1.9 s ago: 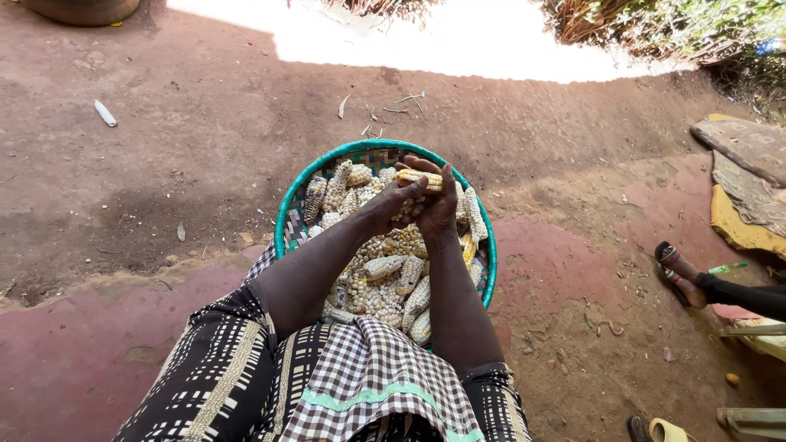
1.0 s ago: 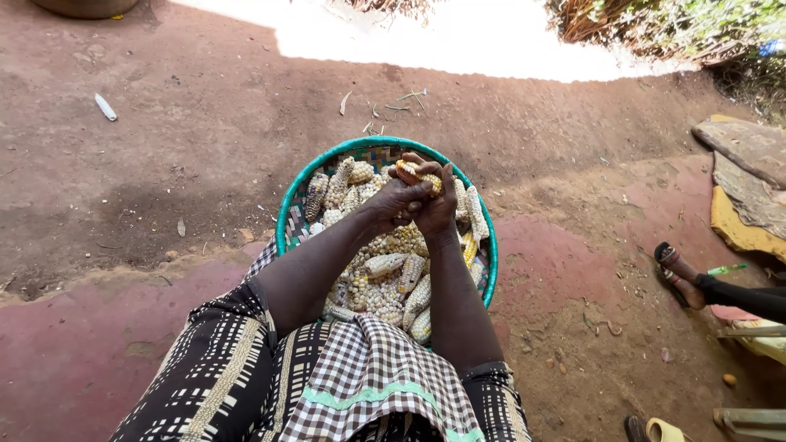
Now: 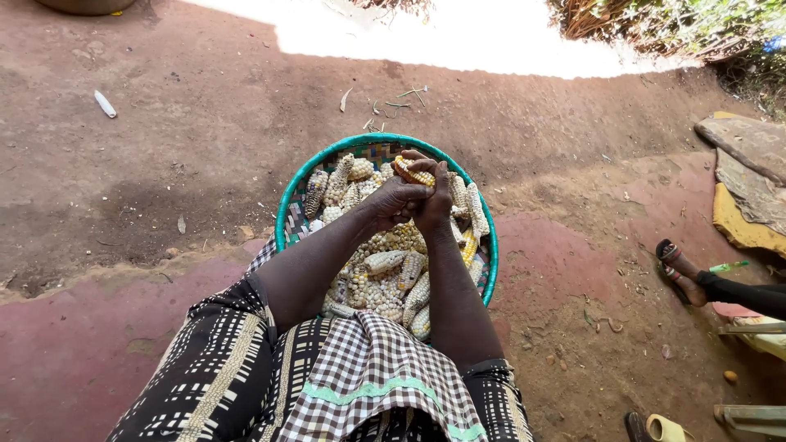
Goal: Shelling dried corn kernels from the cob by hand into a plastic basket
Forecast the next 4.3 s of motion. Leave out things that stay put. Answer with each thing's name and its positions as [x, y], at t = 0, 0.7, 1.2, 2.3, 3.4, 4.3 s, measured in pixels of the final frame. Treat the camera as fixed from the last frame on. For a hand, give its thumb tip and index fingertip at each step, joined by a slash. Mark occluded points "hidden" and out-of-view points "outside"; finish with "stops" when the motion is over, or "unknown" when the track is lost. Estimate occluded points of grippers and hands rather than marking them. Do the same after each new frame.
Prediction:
left hand: [432, 187]/[424, 194] [428, 194]/[422, 196] [426, 191]/[417, 195] [430, 192]/[424, 194] [444, 182]/[437, 183] [438, 173]/[427, 186]
right hand: [449, 161]/[415, 168] [448, 163]/[413, 172] [446, 164]/[415, 174] [448, 163]/[422, 176] [453, 162]/[429, 170] [460, 162]/[431, 169]

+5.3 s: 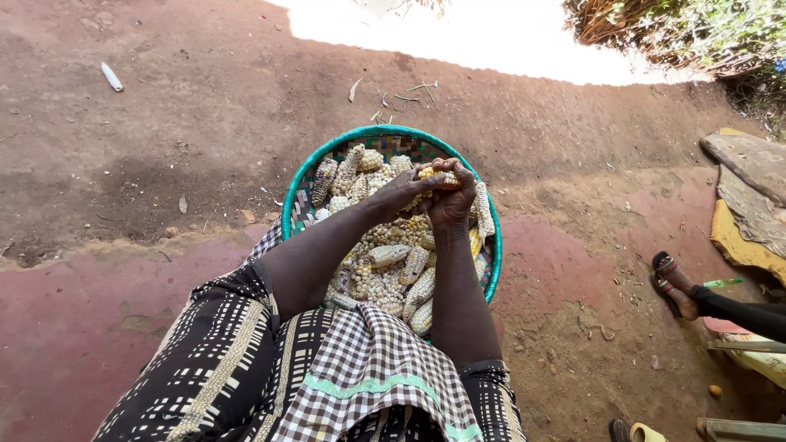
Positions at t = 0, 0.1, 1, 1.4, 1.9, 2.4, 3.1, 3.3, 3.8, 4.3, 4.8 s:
yellow and white corn cob with reddish core: [438, 177] [440, 177] [447, 184] [448, 186] [454, 189] [451, 193] [450, 176] [446, 177] [436, 176] [434, 172] [427, 173]
left hand: [451, 176]/[440, 190] [453, 184]/[439, 192] [450, 195]/[437, 204] [444, 202]/[433, 206] [451, 193]/[435, 209] [448, 209]/[432, 209] [441, 163]/[438, 183] [444, 175]/[436, 187] [444, 168]/[434, 183] [441, 168]/[435, 181] [431, 190]/[427, 187]
right hand: [459, 164]/[448, 167] [458, 164]/[448, 170] [465, 162]/[452, 172] [465, 164]/[454, 173] [471, 161]/[460, 175] [470, 162]/[462, 176] [469, 165]/[459, 165] [463, 164]/[454, 168] [453, 163]/[444, 163] [454, 163]/[441, 161] [445, 164]/[432, 162]

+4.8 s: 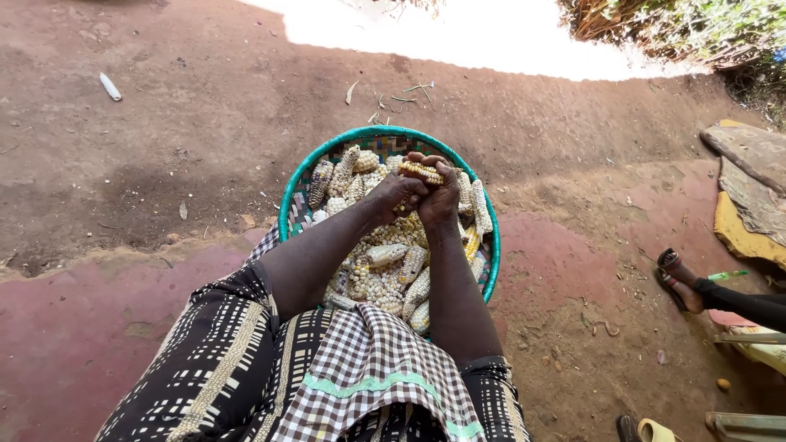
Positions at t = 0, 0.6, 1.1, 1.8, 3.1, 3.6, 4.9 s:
yellow and white corn cob with reddish core: [421, 172] [415, 167] [414, 167] [413, 166] [416, 168] [425, 171] [434, 185]
left hand: [427, 188]/[422, 186] [428, 185]/[423, 186] [432, 187]/[427, 186] [437, 176]/[428, 183] [441, 165]/[430, 177] [440, 184]/[431, 184] [433, 198]/[428, 200]
right hand: [439, 162]/[426, 160] [434, 161]/[414, 150] [451, 156]/[415, 150] [448, 151]/[413, 155] [441, 159]/[436, 143] [449, 158]/[446, 145] [456, 160]/[454, 155]

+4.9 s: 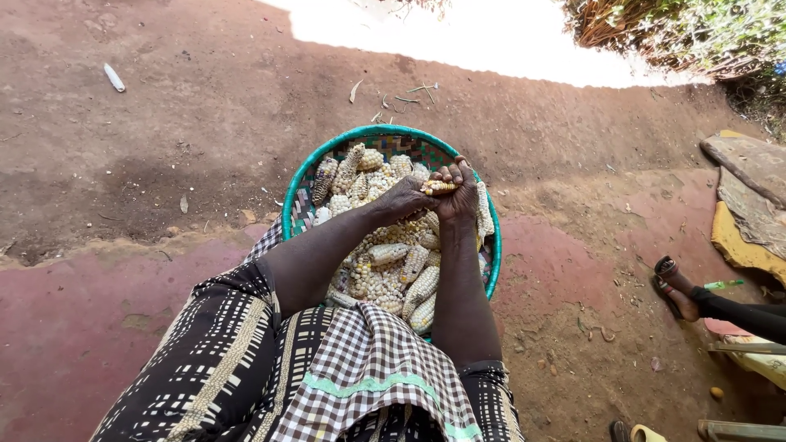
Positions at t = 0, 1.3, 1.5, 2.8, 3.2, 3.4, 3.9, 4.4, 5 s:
left hand: [438, 200]/[432, 202] [444, 188]/[435, 199] [435, 204]/[427, 199] [444, 209]/[429, 205] [443, 211]/[432, 204] [445, 211]/[433, 206] [437, 211]/[431, 207] [445, 160]/[430, 180] [438, 163]/[436, 181]

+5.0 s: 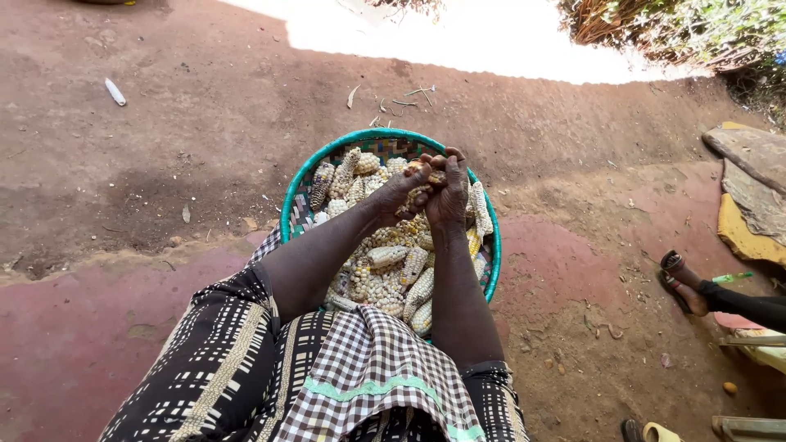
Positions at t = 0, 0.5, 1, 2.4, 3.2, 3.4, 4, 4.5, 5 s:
yellow and white corn cob with reddish core: [427, 173] [426, 175] [424, 175] [469, 199] [437, 230] [437, 230] [437, 230] [437, 230] hidden
short white corn cob: hidden hidden hidden hidden hidden hidden [376, 190] [408, 169] [425, 157]
left hand: [433, 162]/[432, 180] [444, 184]/[436, 188] [438, 187]/[437, 187] [425, 177]/[430, 181] [345, 178]/[351, 171] [354, 193]/[348, 185] [378, 193]/[370, 189] [412, 174]/[410, 154] [474, 65]/[474, 96]
right hand: [457, 157]/[451, 151] [458, 158]/[448, 154] [455, 159]/[448, 153] [515, 184]/[512, 182] [471, 189]/[479, 187] [420, 196]/[421, 193] [374, 212]/[382, 198] [427, 186]/[437, 177] [497, 52]/[514, 36]

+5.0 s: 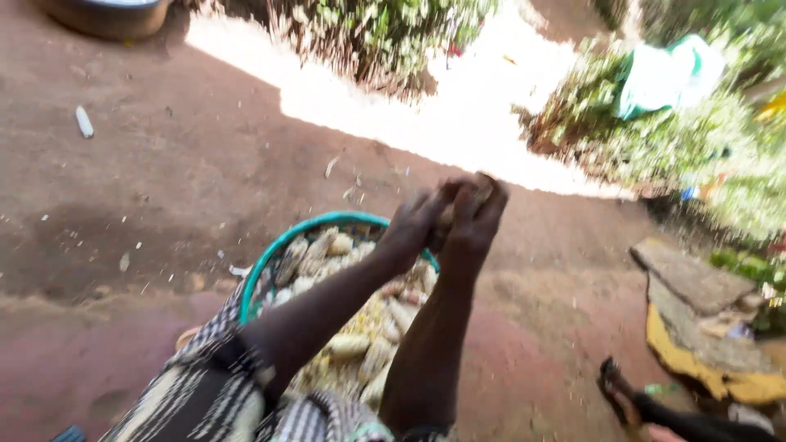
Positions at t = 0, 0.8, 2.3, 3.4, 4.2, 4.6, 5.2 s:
short white corn cob: [394, 254] [423, 238] [416, 240] [407, 242] stops
left hand: [447, 186]/[444, 210] [416, 240]/[419, 242] [416, 233]/[421, 238] [407, 246]/[415, 234] [397, 250]/[409, 230] [400, 251]/[411, 230] [401, 247]/[410, 241]
right hand: [469, 185]/[483, 173] [437, 195]/[418, 202] [425, 203]/[412, 210] [415, 201]/[404, 210] [411, 201]/[400, 211] [409, 201]/[397, 212] [404, 202]/[392, 211]

